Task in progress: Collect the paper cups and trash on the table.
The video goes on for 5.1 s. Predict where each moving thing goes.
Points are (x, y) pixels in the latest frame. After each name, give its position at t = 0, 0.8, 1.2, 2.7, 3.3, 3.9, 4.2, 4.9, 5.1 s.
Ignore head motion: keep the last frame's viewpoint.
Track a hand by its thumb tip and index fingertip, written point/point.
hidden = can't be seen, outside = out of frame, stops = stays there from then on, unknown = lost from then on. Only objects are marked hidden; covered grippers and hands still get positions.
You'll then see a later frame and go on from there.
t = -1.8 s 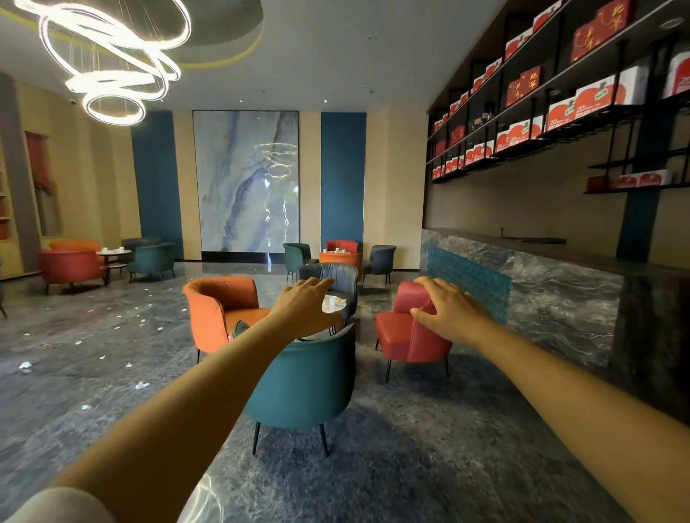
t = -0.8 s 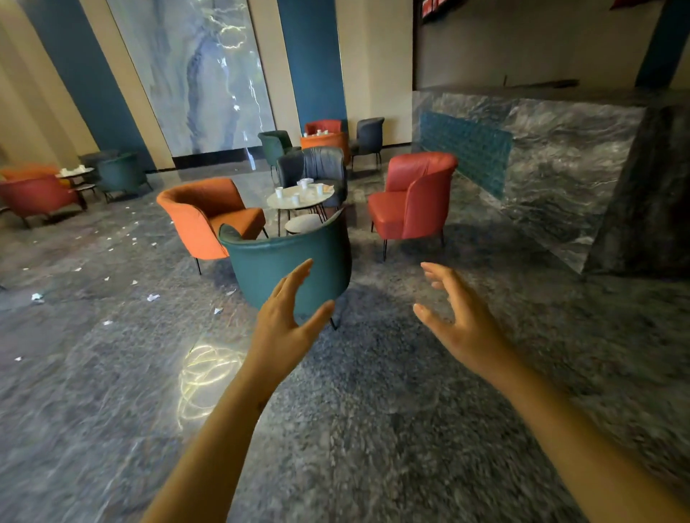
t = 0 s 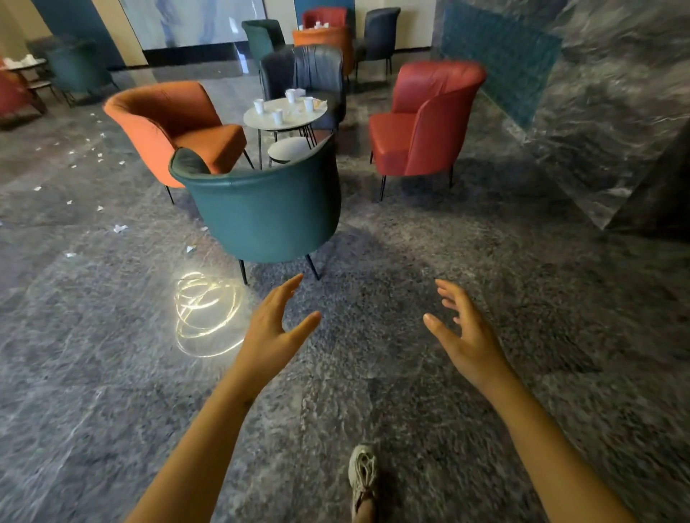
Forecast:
large crumpled white tissue: hidden (281, 114) (281, 114) (281, 114) (281, 114) (280, 117) (276, 105) (280, 96) hidden
left hand: (320, 312)/(304, 270) (363, 127)/(353, 112) (362, 91)/(352, 81) (288, 79)/(277, 77) (276, 100)/(265, 102) (283, 110)/(271, 111) (281, 108)/(269, 108) (286, 99)/(276, 99) (284, 103)/(273, 102)
right hand: (423, 314)/(431, 279) (419, 121)/(423, 110) (400, 84)/(400, 76) (302, 76)/(297, 73) (283, 98)/(278, 97) (285, 114)/(281, 116) (280, 99)/(277, 100) (280, 90)/(280, 99) (290, 102)/(286, 102)

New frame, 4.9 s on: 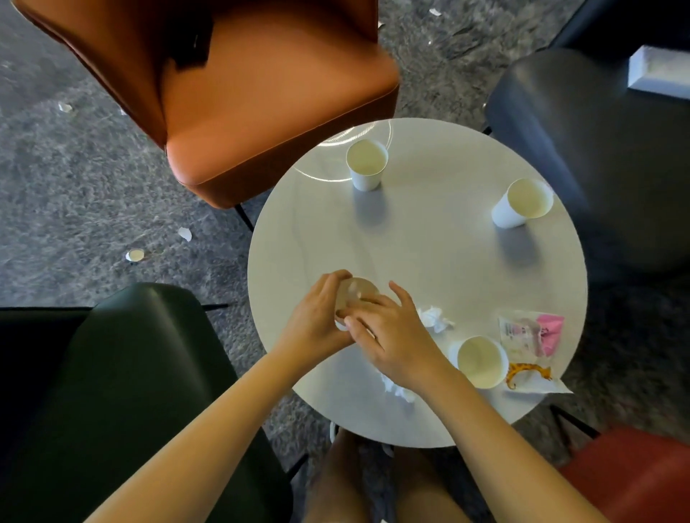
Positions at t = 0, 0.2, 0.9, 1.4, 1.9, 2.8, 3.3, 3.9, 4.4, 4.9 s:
white paper cup: (354, 300) (341, 297) (344, 319) (388, 309) (427, 305) (439, 288) (426, 279) (448, 281) (426, 274) (406, 221)
white paper cup: (479, 361) (479, 361) (479, 361) (479, 361) (479, 361) (479, 361) (479, 361) (455, 323) (433, 288) hidden
twisted white tissue: (398, 388) (398, 388) (382, 336) hidden hidden hidden hidden hidden hidden hidden
pink and white snack wrapper: (530, 347) (530, 347) (530, 347) (530, 347) (530, 347) (513, 306) (516, 296) stops
left hand: (369, 325)/(352, 275) (352, 317)/(335, 271) (356, 340)/(343, 292) (388, 334)/(385, 289) (440, 331)/(432, 269) (454, 312)/(445, 255) (439, 300)/(432, 242) (484, 312)/(450, 238) (454, 297)/(425, 241) (424, 239)/(414, 192)
right hand: (347, 310)/(335, 315) (379, 332)/(395, 293) (408, 336)/(399, 327) (371, 326)/(360, 334) (491, 312)/(458, 303) (493, 326)/(528, 288) (528, 356)/(518, 310) (450, 344)/(461, 303) (412, 297)/(429, 253) (492, 212)/(552, 180)

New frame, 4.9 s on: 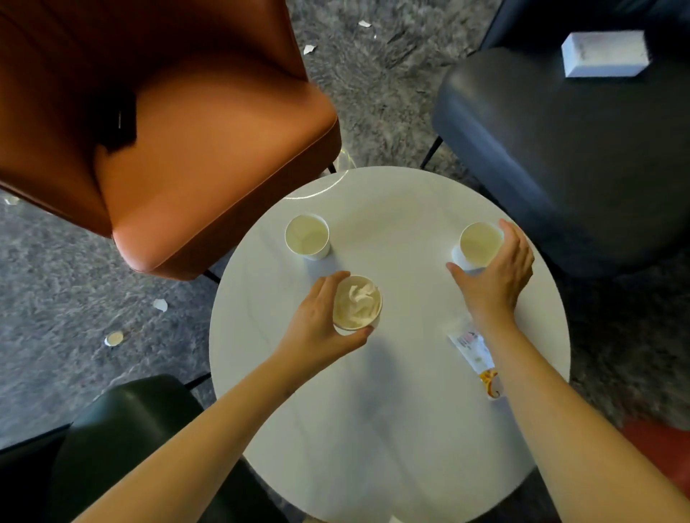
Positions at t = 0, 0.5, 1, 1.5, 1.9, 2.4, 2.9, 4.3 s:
white paper cup: (356, 303) (348, 288) (333, 316) (296, 301) (242, 279) (259, 247) (374, 296) (378, 453)
white paper cup: (478, 246) (419, 290) (371, 326) (306, 307) hidden hidden hidden hidden
white paper cup: (308, 237) (308, 237) (308, 237) (308, 237) (310, 238) (315, 254) (380, 316) hidden
pink and white snack wrapper: (478, 359) (478, 359) (478, 359) (478, 359) (478, 359) (478, 359) (478, 359) (469, 371)
left hand: (375, 328)/(355, 276) (372, 312)/(344, 258) (358, 339)/(332, 287) (320, 318)/(293, 278) (268, 292)/(240, 254) (287, 263)/(254, 216) (401, 326)/(374, 262) (371, 458)/(340, 393)
right hand: (447, 264)/(499, 223) (403, 306)/(429, 256) (346, 342)/(369, 280) (298, 332)/(314, 263) (299, 266)/(330, 224) (300, 278)/(319, 237) (359, 325)/(378, 280) (453, 408)/(498, 354)

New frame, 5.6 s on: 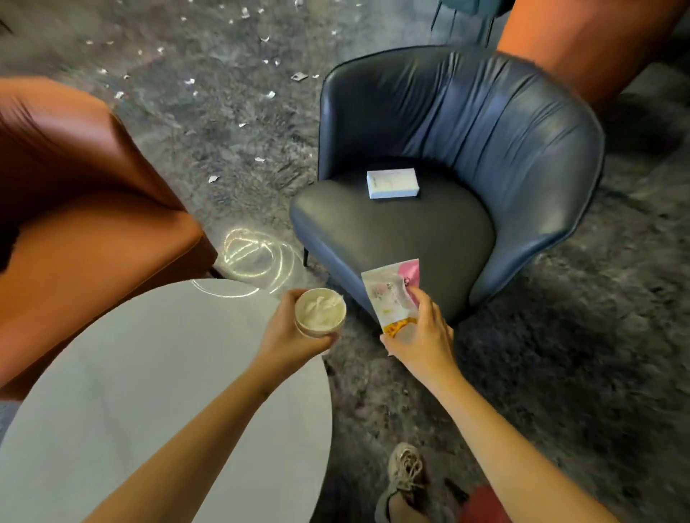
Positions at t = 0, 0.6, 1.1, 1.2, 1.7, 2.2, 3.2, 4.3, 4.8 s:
white paper cup: (320, 313) (398, 221) (323, 154) (310, 141) (295, 145) (287, 166) (101, 137) (6, 252) (10, 255)
pink and white snack wrapper: (394, 295) (412, 201) (336, 135) (322, 124) (301, 129) (293, 152) (92, 120) outside outside
white cardboard box: (392, 183) (392, 183) (392, 183) (392, 183) (392, 183) (394, 176) (166, 125) (77, 221) (71, 220)
left hand: (341, 338)/(318, 296) (406, 240)/(393, 201) (335, 171)/(321, 143) (323, 160)/(309, 133) (304, 157)/(294, 138) (294, 172)/(287, 160) (124, 147)/(91, 133) (26, 247)/outside unknown
right hand: (380, 336)/(410, 288) (407, 248)/(412, 205) (364, 183)/(363, 141) (370, 170)/(371, 129) (385, 183)/(383, 151) (386, 189)/(379, 161) (168, 152)/(140, 119) (93, 241)/(56, 231) (16, 247)/outside

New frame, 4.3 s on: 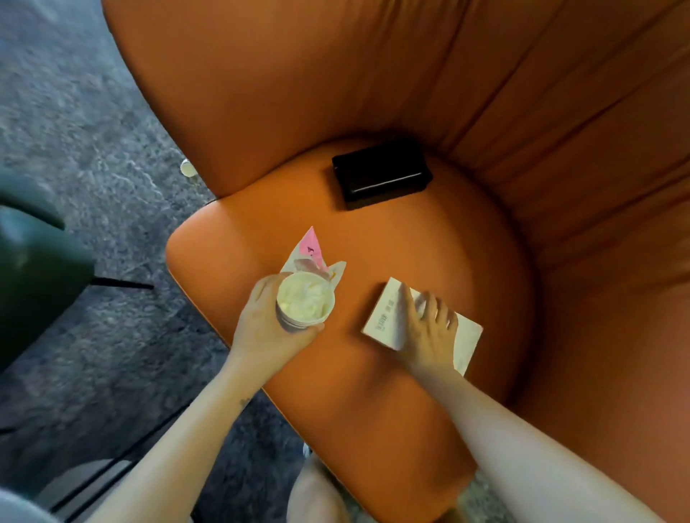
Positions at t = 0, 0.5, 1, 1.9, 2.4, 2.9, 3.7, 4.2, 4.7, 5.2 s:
white paper cup: (305, 300) (308, 296) (311, 292) (317, 344) (310, 354) (313, 352) (345, 322) (341, 316) (423, 40) hidden
pink and white snack wrapper: (314, 259) (318, 255) (321, 252) (333, 302) (327, 311) (332, 311) (365, 280) (362, 270) outside hidden
white cardboard box: (422, 327) (418, 326) (418, 326) (418, 326) (418, 326) (418, 326) (446, 274) (438, 268) (682, 47) hidden
black plastic tray: (381, 173) (381, 173) (387, 184) (428, 320) (426, 320) (428, 298) (451, 243) (444, 237) (678, 0) hidden
right hand: (390, 342)/(407, 281) (373, 228)/(380, 189) (389, 208)/(384, 201) (413, 361)/(407, 346) (414, 370)/(414, 321) (425, 346)/(417, 291) (439, 292)/(469, 243) (446, 303)/(469, 232) (602, 171)/outside unknown

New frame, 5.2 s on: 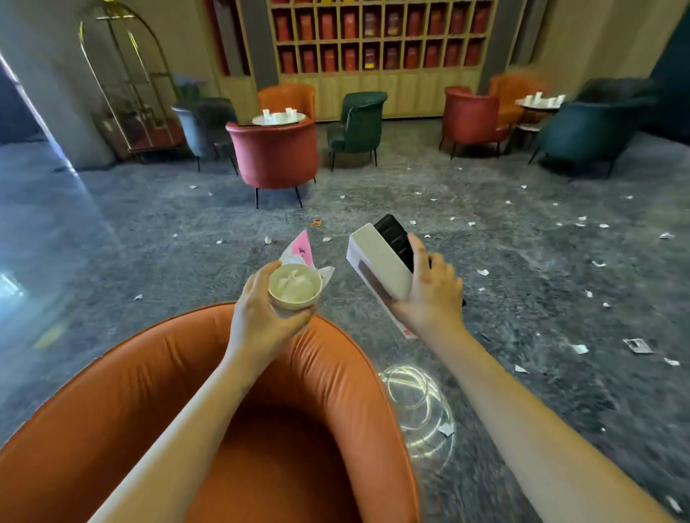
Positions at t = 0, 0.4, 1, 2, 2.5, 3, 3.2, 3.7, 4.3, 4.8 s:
white paper cup: (294, 288) (442, 232) (391, 207) (139, 174) outside outside outside hidden hidden hidden
pink and white snack wrapper: (303, 253) (448, 204) (390, 187) (122, 159) outside outside outside hidden hidden hidden
white cardboard box: (381, 272) (574, 207) (476, 157) (159, 137) outside outside outside outside hidden hidden
black plastic tray: (398, 240) (512, 209) (437, 172) (141, 144) outside outside outside hidden hidden hidden
left hand: (314, 310)/(284, 266) (457, 250)/(433, 214) (405, 217)/(380, 194) (156, 176)/(120, 168) outside outside outside unknown
right hand: (383, 292)/(412, 232) (498, 253)/(527, 199) (435, 205)/(446, 162) (161, 168)/(141, 136) outside outside outside unknown

